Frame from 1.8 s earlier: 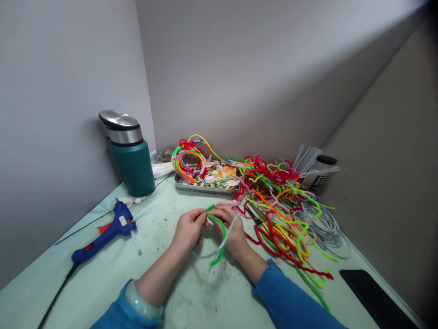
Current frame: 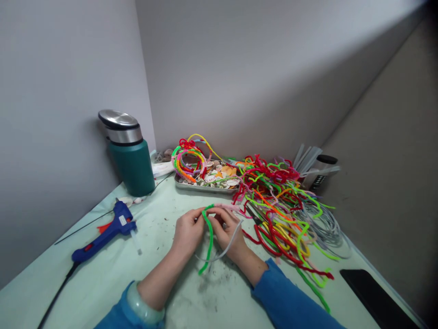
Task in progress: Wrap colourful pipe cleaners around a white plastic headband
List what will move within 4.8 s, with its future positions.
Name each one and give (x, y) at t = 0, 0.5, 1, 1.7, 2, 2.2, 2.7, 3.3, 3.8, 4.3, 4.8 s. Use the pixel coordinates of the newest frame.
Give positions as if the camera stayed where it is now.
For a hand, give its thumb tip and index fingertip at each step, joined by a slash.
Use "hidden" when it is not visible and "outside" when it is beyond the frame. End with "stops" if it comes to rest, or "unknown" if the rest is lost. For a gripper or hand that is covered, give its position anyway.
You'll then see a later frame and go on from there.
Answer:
white plastic headband partly wrapped in pink: (231, 243) (232, 249) (236, 252) (242, 260) (240, 259) (242, 263) (239, 261) stops
green pipe cleaner: (209, 226) (202, 222) (193, 214) (199, 208) (197, 210) (199, 210) (200, 207) (204, 204) (204, 203) (200, 204) (204, 202)
left hand: (205, 214)/(211, 209) (209, 212)/(207, 228) (208, 206)/(208, 223) (209, 207)/(214, 219) (211, 209)/(209, 224) (213, 210)/(210, 225) (212, 208)/(210, 226) (209, 210)/(210, 219) (208, 213)/(213, 209) stops
right hand: (212, 218)/(207, 213) (216, 211)/(213, 213) (217, 209)/(214, 210) (219, 209)/(215, 209) (215, 211)/(215, 210) (212, 214)/(213, 213) (213, 214)/(213, 216) (214, 211)/(214, 212) (215, 210)/(215, 212) (214, 211)/(215, 214) (213, 214)/(212, 213)

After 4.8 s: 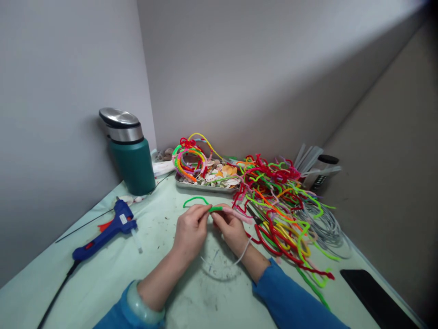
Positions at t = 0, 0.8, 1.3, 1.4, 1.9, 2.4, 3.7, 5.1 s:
white plastic headband partly wrapped in pink: (240, 260) (243, 270) (235, 253) (233, 249) (234, 254) (232, 249) (239, 264) (238, 261)
green pipe cleaner: (205, 201) (221, 205) (212, 206) (216, 210) (220, 214) (204, 209) (197, 205) (207, 197)
left hand: (207, 213)/(215, 208) (214, 216)/(223, 213) (208, 209)/(211, 215) (207, 210)/(210, 215) (208, 214)/(214, 208) (208, 212)/(210, 223) (206, 209)/(206, 221) (208, 213)/(214, 210)
right hand: (214, 213)/(213, 212) (221, 208)/(219, 212) (217, 212)/(216, 210) (214, 214)/(213, 213) (213, 217)/(210, 215) (212, 215)/(210, 216) (210, 215)/(210, 215) (215, 211)/(214, 214)

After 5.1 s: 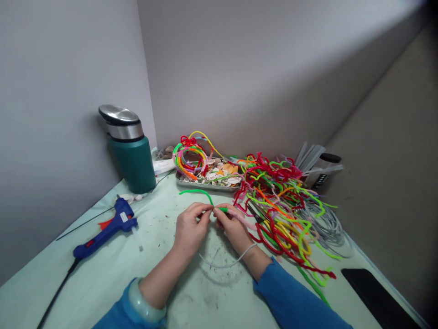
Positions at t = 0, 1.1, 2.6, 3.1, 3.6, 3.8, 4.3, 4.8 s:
white plastic headband partly wrapped in pink: (239, 260) (239, 262) (243, 272) (223, 238) (229, 240) (232, 245) (234, 250) (233, 251)
green pipe cleaner: (208, 196) (204, 206) (223, 207) (211, 204) (214, 209) (217, 212) (219, 211) (209, 217)

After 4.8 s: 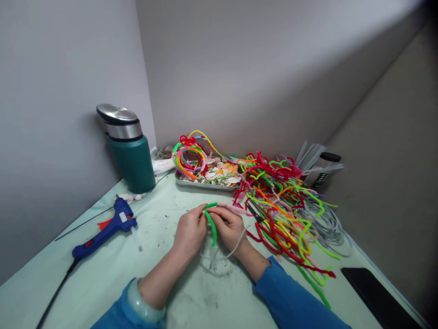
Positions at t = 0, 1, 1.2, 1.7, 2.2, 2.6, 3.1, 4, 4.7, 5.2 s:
white plastic headband partly wrapped in pink: (233, 250) (240, 258) (242, 257) (242, 259) (241, 263) (241, 264) (241, 264) (241, 260) (239, 257) (245, 273)
green pipe cleaner: (209, 217) (203, 209) (202, 203) (202, 202) (206, 202) (205, 202) (204, 203) (207, 201) (215, 206) (219, 211)
left hand: (206, 214)/(213, 208) (211, 208)/(212, 221) (211, 207)/(212, 221) (211, 205)/(210, 217) (212, 206)/(211, 218) (211, 206)/(209, 219) (209, 207)/(207, 224) (209, 213)/(216, 205) (207, 210)/(214, 206) (216, 216)/(224, 212)
right hand: (212, 215)/(207, 210) (217, 207)/(218, 209) (218, 208)/(218, 209) (217, 209)/(217, 209) (214, 211)/(213, 212) (212, 213)/(212, 214) (211, 214)/(211, 215) (214, 210)/(214, 211) (213, 210)/(212, 212) (220, 209)/(220, 222)

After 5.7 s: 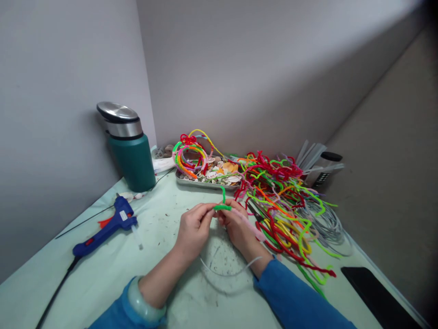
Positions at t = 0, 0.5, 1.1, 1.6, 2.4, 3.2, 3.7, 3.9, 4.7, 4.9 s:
white plastic headband partly wrapped in pink: (244, 270) (230, 243) (233, 250) (234, 252) (239, 257) stops
green pipe cleaner: (223, 206) (211, 207) (216, 211) (205, 213) (203, 212) (202, 209) (203, 207) (202, 206) (212, 206) (218, 208)
left hand: (213, 211)/(220, 208) (207, 205)/(210, 204) (207, 212)/(214, 205) (207, 212)/(214, 210) (211, 209)/(215, 214) (213, 206)/(217, 221) (211, 206)/(212, 219) (209, 205)/(211, 218) (211, 207)/(212, 203) (212, 210)/(213, 205)
right hand: (222, 207)/(220, 208) (215, 213)/(216, 211) (212, 215)/(210, 213) (212, 216)/(207, 214) (218, 207)/(216, 207) (218, 207)/(217, 209) (215, 210)/(214, 210) (215, 210)/(215, 210) stops

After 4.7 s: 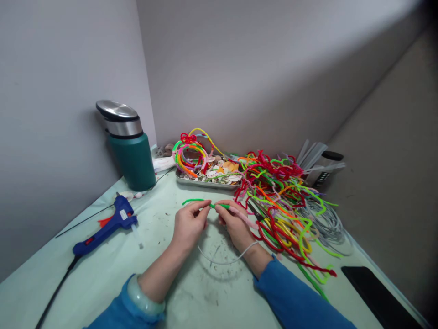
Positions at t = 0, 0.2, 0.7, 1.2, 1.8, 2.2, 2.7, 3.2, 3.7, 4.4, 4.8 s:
white plastic headband partly wrapped in pink: (240, 256) (241, 258) (240, 259) (242, 264) (241, 261) (240, 260) (240, 260) (240, 258) (235, 256) (226, 249) (239, 267)
green pipe cleaner: (211, 205) (217, 207) (220, 207) (222, 207) (215, 212) (215, 211) (216, 211) (214, 211) (213, 211) stops
left hand: (211, 206)/(211, 202) (212, 209)/(213, 204) (211, 209)/(215, 209) (212, 209)/(220, 208) (212, 209)/(216, 209) (211, 209)/(214, 210) (211, 210)/(217, 207) (212, 208)/(217, 206) (214, 206)/(216, 213) (215, 209)/(216, 217) (216, 213)/(217, 220)

